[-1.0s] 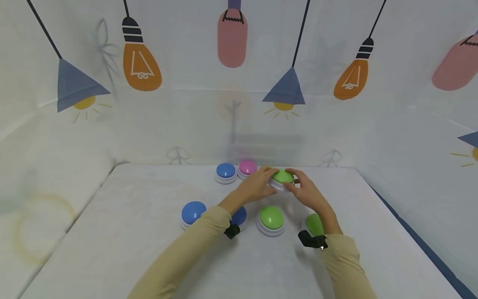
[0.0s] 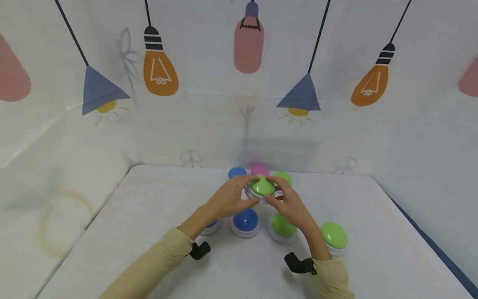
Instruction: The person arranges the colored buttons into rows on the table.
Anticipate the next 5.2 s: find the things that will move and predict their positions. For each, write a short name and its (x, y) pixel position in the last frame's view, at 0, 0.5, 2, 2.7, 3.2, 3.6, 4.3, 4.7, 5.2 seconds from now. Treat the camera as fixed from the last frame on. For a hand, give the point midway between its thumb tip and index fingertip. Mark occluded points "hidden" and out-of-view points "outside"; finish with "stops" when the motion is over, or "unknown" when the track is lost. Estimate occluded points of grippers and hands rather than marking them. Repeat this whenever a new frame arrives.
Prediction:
green button with white base: (261, 189) (238, 199) (195, 252) stops
left hand: (259, 192) (234, 203) (190, 255) (191, 260) (191, 258) (191, 254) (194, 241) (201, 217) (219, 193)
right hand: (266, 189) (241, 200) (196, 253) (199, 259) (199, 258) (200, 251) (217, 226) (236, 208) (245, 187)

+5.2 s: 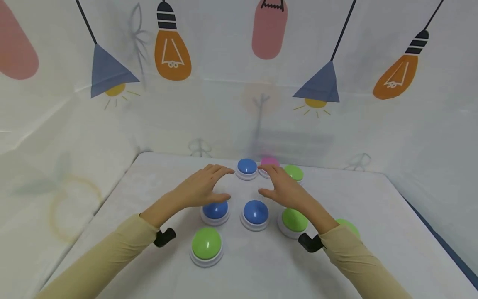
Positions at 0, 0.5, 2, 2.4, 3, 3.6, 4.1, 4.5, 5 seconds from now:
blue button with white base: (247, 168) (247, 168) (247, 167) (246, 167) (247, 168) (247, 167) (249, 165) (252, 168) (256, 180)
left hand: (231, 186) (245, 166) (246, 168) (246, 167) (245, 169) (245, 167) (246, 166) (250, 168) (254, 181)
right hand: (259, 180) (258, 168) (249, 167) (249, 167) (250, 167) (249, 165) (251, 164) (255, 167) (261, 180)

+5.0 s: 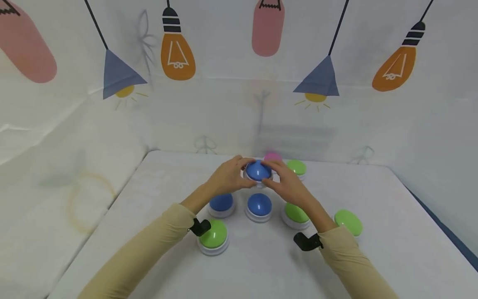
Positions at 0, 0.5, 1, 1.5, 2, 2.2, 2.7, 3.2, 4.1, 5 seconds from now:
blue button with white base: (258, 173) (262, 195) (262, 224) (261, 236) (261, 242) stops
left hand: (256, 174) (260, 198) (259, 227) (258, 239) (257, 244) (258, 244) (258, 242) (260, 242) (269, 212) (272, 165)
right hand: (263, 173) (267, 197) (267, 226) (266, 239) (265, 245) (265, 244) (264, 246) (265, 245) (275, 212) (282, 167)

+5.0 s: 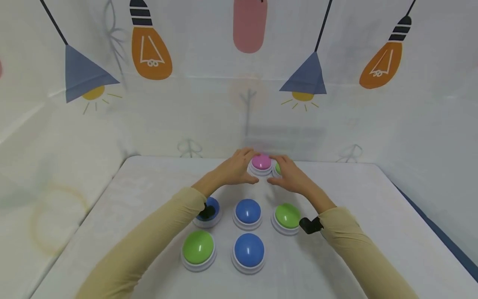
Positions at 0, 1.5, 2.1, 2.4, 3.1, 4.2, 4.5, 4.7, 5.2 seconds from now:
pink button with white base: (261, 164) (261, 164) (260, 164) (259, 167) (258, 170) (263, 177) (263, 183) (265, 187) (279, 198)
left hand: (260, 168) (260, 165) (259, 166) (257, 167) (257, 169) (262, 177) (262, 184) (263, 187) (278, 199)
right hand: (270, 169) (263, 164) (263, 163) (262, 166) (261, 169) (266, 179) (267, 185) (268, 188) (284, 201)

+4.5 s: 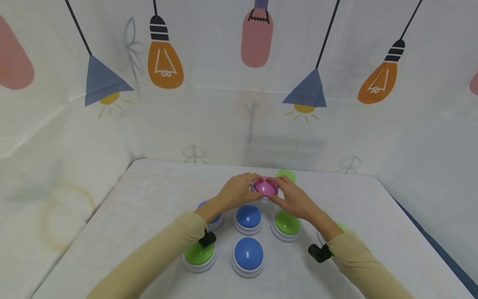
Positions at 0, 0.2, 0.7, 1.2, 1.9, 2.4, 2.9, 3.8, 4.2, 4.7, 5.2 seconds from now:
pink button with white base: (265, 189) (266, 192) (280, 202) (290, 222) (297, 256) (298, 264) (297, 264) (295, 261) stops
left hand: (264, 189) (265, 192) (279, 203) (288, 225) (298, 257) (296, 266) (294, 264) (290, 226) (289, 191) (288, 174) (282, 173)
right hand: (268, 191) (269, 193) (284, 205) (294, 227) (301, 260) (301, 269) (301, 272) (304, 232) (302, 200) (294, 174) (291, 172)

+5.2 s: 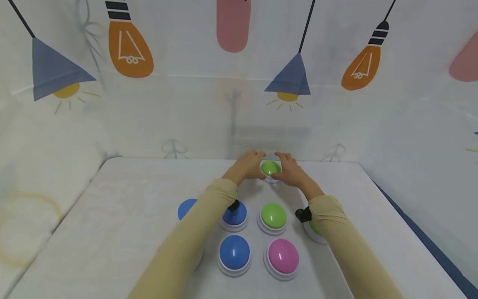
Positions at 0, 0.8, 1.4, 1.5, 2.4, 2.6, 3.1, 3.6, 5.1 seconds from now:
green button with white base: (270, 170) (271, 170) (271, 170) (271, 171) (271, 172) (272, 174) (273, 180) (280, 191) (337, 267)
left hand: (267, 166) (274, 171) (271, 172) (270, 172) (269, 173) (272, 175) (273, 181) (279, 192) (337, 270)
right hand: (276, 165) (271, 169) (273, 171) (272, 171) (272, 172) (274, 174) (276, 180) (284, 191) (338, 269)

